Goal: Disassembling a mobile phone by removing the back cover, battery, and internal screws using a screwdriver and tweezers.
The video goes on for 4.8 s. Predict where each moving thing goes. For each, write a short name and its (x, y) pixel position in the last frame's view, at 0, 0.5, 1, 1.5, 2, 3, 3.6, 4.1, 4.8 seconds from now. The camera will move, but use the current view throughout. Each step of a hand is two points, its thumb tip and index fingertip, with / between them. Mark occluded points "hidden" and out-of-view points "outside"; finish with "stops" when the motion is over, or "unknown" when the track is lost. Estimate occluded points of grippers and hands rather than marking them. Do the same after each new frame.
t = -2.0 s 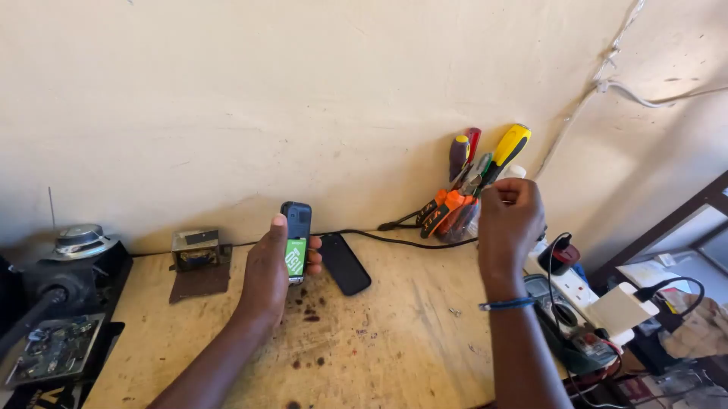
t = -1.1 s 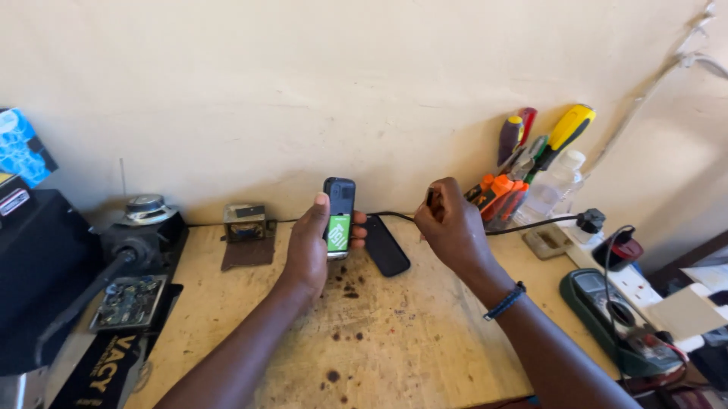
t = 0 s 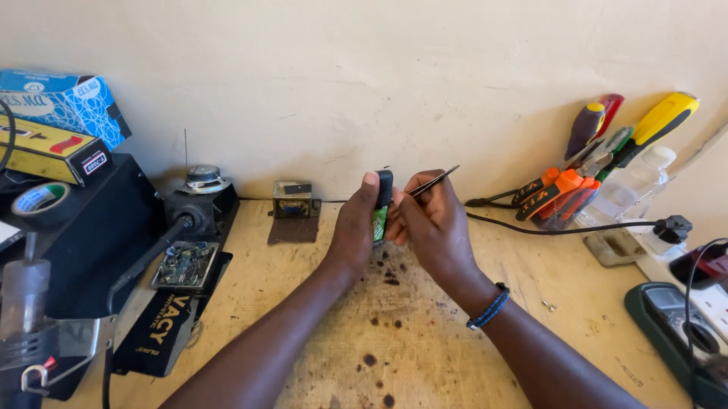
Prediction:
green phone battery: (380, 223) (382, 228) (386, 231) (376, 229) (424, 226) (420, 233) (420, 232) (411, 219) (411, 217)
dark phone back cover: (428, 243) (428, 243) (428, 243) (428, 243) (428, 243) (428, 243) (428, 243) (416, 235) (415, 233)
metal tweezers: (429, 184) (432, 187) (434, 186) (383, 207) (420, 195) (432, 198) (427, 214) (418, 212) (455, 225)
left hand: (374, 175)/(403, 186) (369, 177)/(404, 210) (387, 183)/(403, 208) (370, 179)/(390, 197) (353, 167)/(388, 192) (346, 161)/(397, 174) (351, 163)/(398, 176) (363, 174)/(395, 192) (350, 161)/(401, 173)
right hand: (400, 190)/(406, 190) (406, 198)/(407, 194) (410, 193)/(409, 194) (384, 225)/(386, 210) (427, 212)/(423, 205) (426, 213)/(436, 228) (428, 241)/(424, 218) (412, 230)/(412, 207) (454, 232)/(468, 231)

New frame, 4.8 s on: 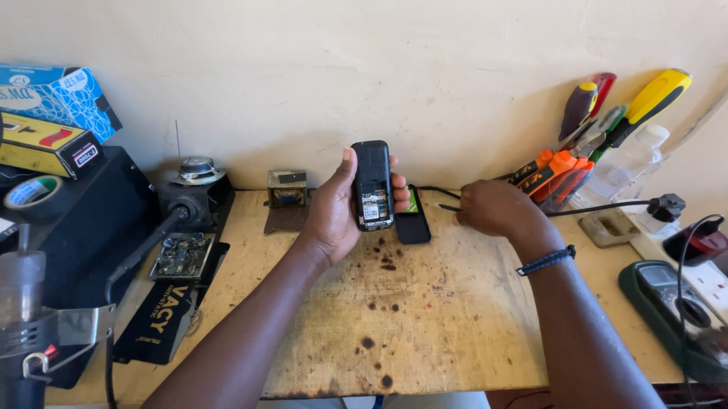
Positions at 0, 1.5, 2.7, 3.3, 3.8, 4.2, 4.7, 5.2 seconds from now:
black mobile phone: (373, 185) (372, 202) (372, 195) (375, 207) (376, 211) (376, 218) stops
metal tweezers: (453, 209) (470, 225) stops
small green screwdriver: hidden (603, 150) (439, 163) (426, 166) (420, 169) (423, 177) (429, 171) (419, 169)
left hand: (345, 147)/(397, 158) (356, 162)/(395, 184) (365, 163)/(395, 173) (382, 196)/(393, 169) (387, 194)/(397, 176) (391, 197)/(398, 187) stops
right hand: (452, 216)/(466, 216) (593, 158)/(610, 146) (443, 154)/(456, 134) (435, 168)/(444, 154) (420, 170)/(424, 163) (423, 158)/(428, 170) (415, 175)/(424, 135) (410, 154)/(421, 143)

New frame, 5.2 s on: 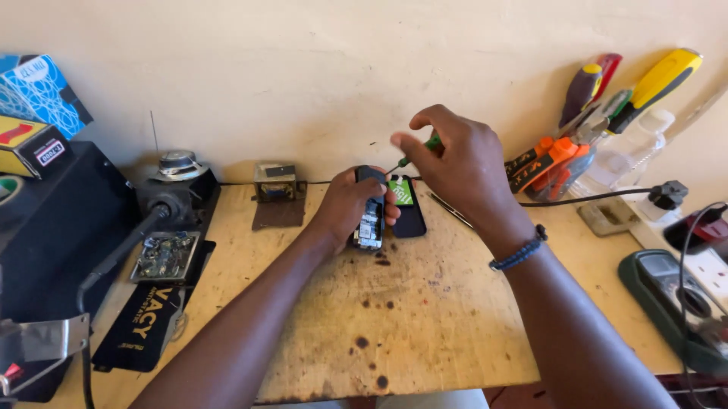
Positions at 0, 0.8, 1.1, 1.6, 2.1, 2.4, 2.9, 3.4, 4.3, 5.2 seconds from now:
small green screwdriver: (412, 157) (424, 152) (426, 151) (434, 151) (436, 152) (431, 155) (428, 156) (428, 153) (428, 153) (439, 172)
right hand: (403, 140)/(414, 129) (430, 146)/(425, 128) (432, 146)/(432, 130) (445, 155)/(435, 134) (450, 149)/(455, 132) (450, 150)/(457, 133) (444, 152)/(454, 141) (446, 150)/(458, 140) (435, 156)/(441, 148) (447, 163)/(440, 162)

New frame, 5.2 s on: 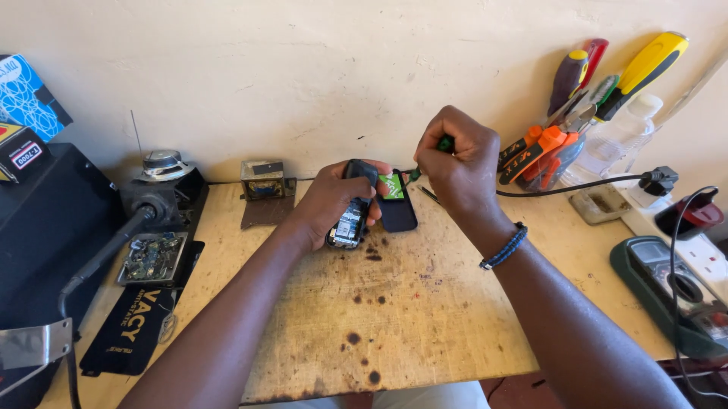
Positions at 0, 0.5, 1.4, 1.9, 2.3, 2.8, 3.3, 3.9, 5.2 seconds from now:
black mobile phone: (353, 206) (360, 212) (355, 202) (344, 193) stops
small green screwdriver: (423, 166) (422, 173) (395, 149) (411, 144) (368, 187) (356, 187) (357, 173) (363, 171) (390, 164)
left hand: (373, 193)/(390, 171) (381, 195)/(399, 179) (374, 179)/(384, 149) (326, 133)/(372, 143) (299, 133)/(370, 148) (297, 136)/(363, 153) (296, 135)/(360, 153) (306, 135)/(361, 151) (312, 132)/(361, 150)
right hand: (431, 156)/(423, 155) (426, 156)/(425, 158) (400, 144)/(410, 146) (420, 134)/(427, 139) (362, 184)/(365, 189) (352, 185)/(346, 183) (344, 196)/(339, 140) (356, 181)/(351, 145) (397, 166)/(394, 151)

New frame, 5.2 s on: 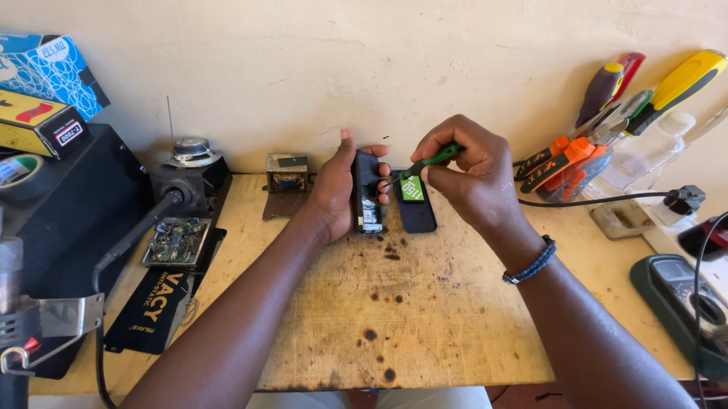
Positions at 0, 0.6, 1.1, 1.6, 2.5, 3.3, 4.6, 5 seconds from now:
small green screwdriver: (420, 166) (426, 166) (424, 167) (425, 167) (424, 175) (403, 176) (408, 169) (414, 169)
left hand: (340, 130)/(386, 151) (383, 146)/(384, 153) (386, 144)/(385, 150) (385, 146)/(385, 151) (347, 123)/(394, 140) (351, 129)/(385, 158) (381, 153)/(387, 161) (379, 151)/(387, 155)
right hand: (426, 169)/(425, 154) (429, 168)/(437, 162) (431, 167)/(437, 162) (434, 166)/(437, 162) (436, 172)/(433, 175) (407, 179)/(394, 176) (418, 168)/(401, 145) (409, 160)/(412, 148)

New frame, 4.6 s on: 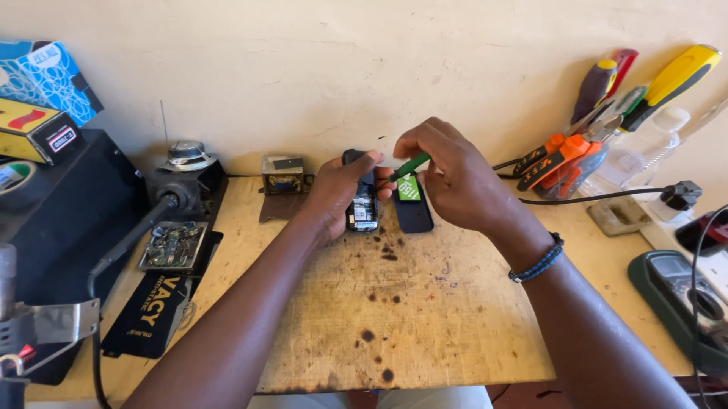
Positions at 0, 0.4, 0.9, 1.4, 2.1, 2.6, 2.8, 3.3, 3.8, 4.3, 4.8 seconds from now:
black mobile phone: (362, 192) (362, 189) (361, 189) (362, 190) (413, 174) (418, 194) (417, 204) (417, 196) (388, 173) (380, 188) (372, 187)
small green screwdriver: (405, 169) (410, 168) (411, 164) (416, 164) (475, 145) (469, 149) (466, 149) (467, 150) (468, 148) (431, 167) (434, 162)
left hand: (378, 153)/(384, 161) (375, 151)/(384, 155) (373, 153)/(380, 156) (375, 150)/(383, 154) (435, 183)/(447, 154) (437, 210)/(451, 181) (434, 215)/(447, 193) (434, 222)/(443, 197) (394, 149)/(401, 135) (374, 142)/(395, 150) (358, 133)/(385, 151)
right hand: (414, 168)/(397, 145) (405, 159)/(408, 147) (395, 173)/(405, 141) (413, 167)/(410, 155) (479, 140)/(482, 135) (475, 145)/(478, 140) (471, 146)/(474, 140) (470, 146)/(475, 141) (470, 145)/(475, 140) (435, 167)/(434, 165) (443, 155)/(453, 149)

